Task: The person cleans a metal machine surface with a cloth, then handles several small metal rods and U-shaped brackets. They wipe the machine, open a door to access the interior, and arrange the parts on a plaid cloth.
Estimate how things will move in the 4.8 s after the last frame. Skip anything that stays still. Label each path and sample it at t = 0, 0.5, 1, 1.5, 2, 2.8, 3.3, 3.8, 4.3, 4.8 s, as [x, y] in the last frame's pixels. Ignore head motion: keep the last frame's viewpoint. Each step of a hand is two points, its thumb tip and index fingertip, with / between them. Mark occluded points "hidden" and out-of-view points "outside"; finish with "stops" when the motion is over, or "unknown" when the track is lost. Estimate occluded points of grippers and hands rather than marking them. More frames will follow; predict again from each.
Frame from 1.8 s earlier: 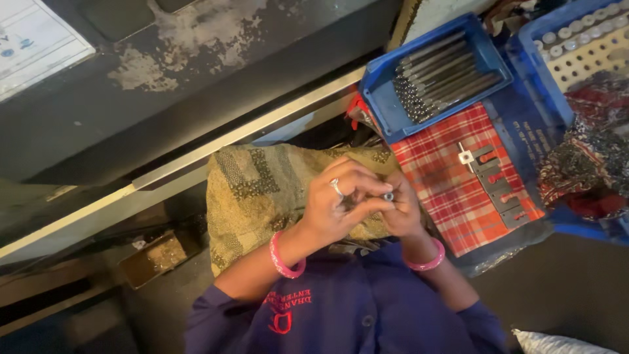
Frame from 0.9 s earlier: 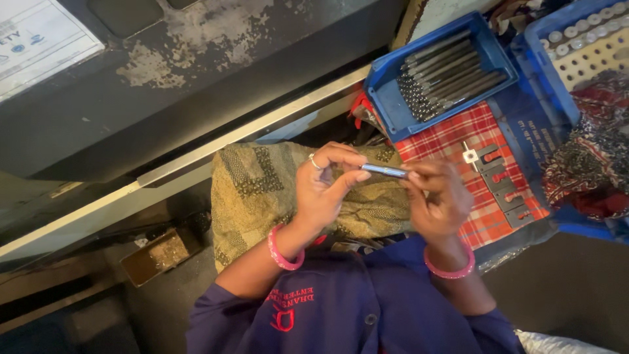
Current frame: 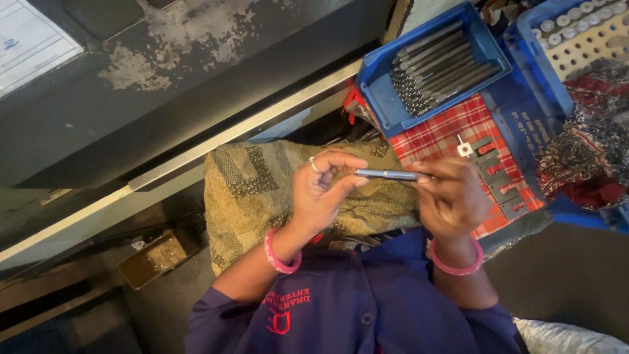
shiny machined steel rod: [389, 175] [392, 173] [402, 180] [399, 182] [381, 184] hidden hidden [451, 173] stops
dark steel rod: hidden hidden hidden hidden hidden hidden hidden [486, 38] [339, 139] [349, 166]
left hand: [362, 180]/[360, 163] [347, 170]/[341, 161] [349, 175]/[338, 175] [345, 173]/[334, 184] [356, 170]/[344, 175] [318, 150]/[320, 155] [314, 143]/[315, 146] [319, 144]/[322, 144] [325, 148]/[324, 141] [323, 162]/[315, 159]
right hand: [406, 174]/[427, 181] [438, 184]/[450, 172] [445, 190]/[461, 175] [443, 188]/[460, 173] [376, 195]/[379, 177] [436, 118]/[443, 107] [406, 89]/[421, 65] [501, 30]/[497, 32] [338, 148]/[343, 139] [354, 172]/[354, 161]

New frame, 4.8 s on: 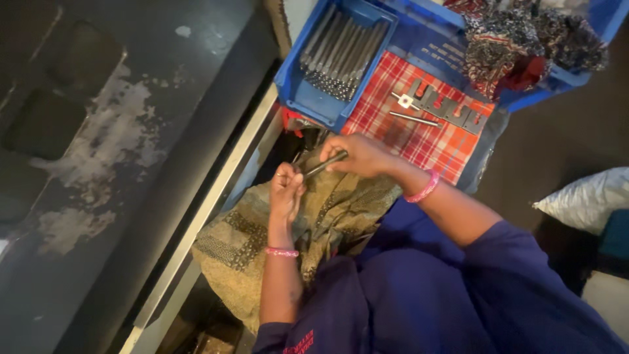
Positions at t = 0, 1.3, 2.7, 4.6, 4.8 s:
dark steel rod: [324, 165] [428, 89] hidden [375, 121] [375, 121]
small square metal clamp with pin: [405, 100] [394, 84] [386, 85] [385, 93] [385, 93]
left hand: [301, 176]/[292, 178] [298, 168]/[300, 172] [311, 169]/[313, 171] [150, 347]/[150, 342] [205, 299]/[208, 296]
right hand: [332, 169]/[326, 159] [433, 89]/[437, 85] [394, 81]/[400, 76] unknown

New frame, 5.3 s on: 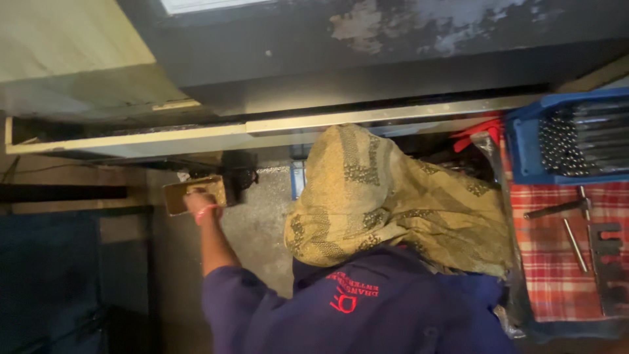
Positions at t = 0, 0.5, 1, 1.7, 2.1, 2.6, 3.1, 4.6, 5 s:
speckled black, white and red rag: hidden outside outside outside outside outside outside outside [589, 86]
left hand: [206, 199]/[207, 197] [330, 157]/[332, 155] [460, 151]/[461, 153] [459, 173]/[460, 170] [460, 175]/[460, 173] [461, 178]/[461, 176] [460, 179]/[461, 177] [525, 200]/[554, 174] [539, 132]/[587, 60]

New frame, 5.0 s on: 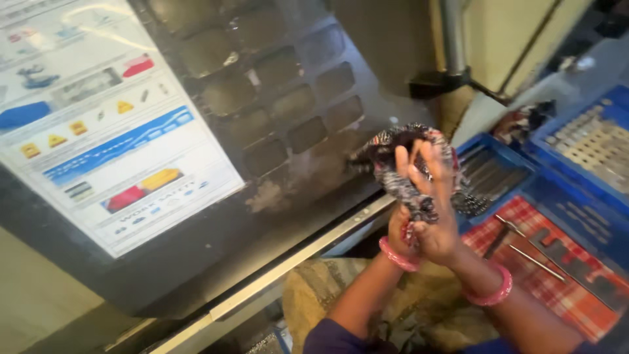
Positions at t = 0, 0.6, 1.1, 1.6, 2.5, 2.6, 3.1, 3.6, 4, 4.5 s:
speckled black, white and red rag: [411, 165] [385, 185] [362, 168] [312, 150] [239, 90] [247, 81] [255, 74] [251, 68] [263, 66] [262, 68]
left hand: [405, 201]/[403, 151] [353, 169]/[361, 170] [348, 175]/[362, 136] [286, 191]/[314, 144] [285, 198]/[278, 143] [299, 187]/[292, 146] [351, 136]/[353, 124] [263, 39]/[233, 7] [313, 14]/outside outside
right hand: [419, 223]/[414, 169] [409, 246]/[376, 197] [362, 205]/[351, 177] [297, 162]/[305, 141] [245, 92]/[208, 75] [238, 88]/[203, 60] [245, 86]/[212, 49] [243, 90]/[217, 47] [247, 89]/[226, 45] [250, 87]/[230, 44]

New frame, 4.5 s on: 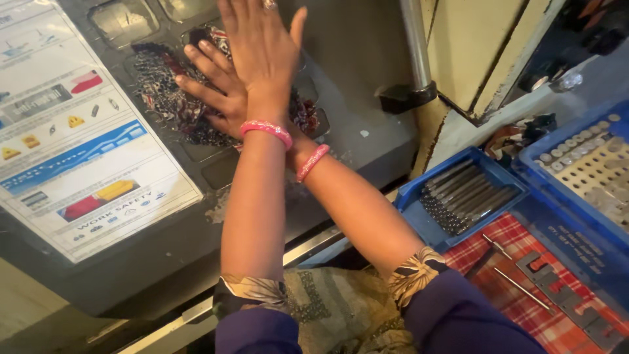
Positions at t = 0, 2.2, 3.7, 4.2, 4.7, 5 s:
right hand: [210, 114]/[176, 78] [212, 123]/[178, 96] [212, 130]/[179, 94] [216, 131]/[180, 96] stops

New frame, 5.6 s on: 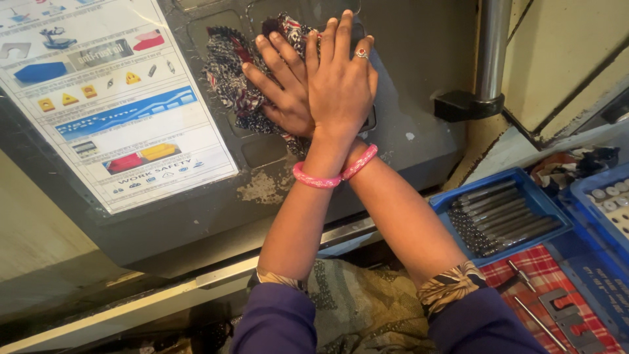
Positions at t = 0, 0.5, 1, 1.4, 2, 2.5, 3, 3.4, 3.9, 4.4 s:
speckled black, white and red rag: [279, 80] [280, 81] [281, 85] [282, 89] [286, 99] [288, 103] stops
left hand: [292, 50]/[267, 32] [294, 49]/[267, 33] [289, 50]/[267, 31] [371, 54]/[355, 18] [368, 77]/[369, 48] [370, 84]/[369, 57] [370, 87]/[370, 56] [371, 87]/[368, 58] stops
right hand: [267, 101]/[246, 65] [267, 101]/[247, 65] [267, 106]/[247, 68] [267, 108]/[248, 74] [273, 117]/[253, 85] [275, 123]/[255, 89] stops

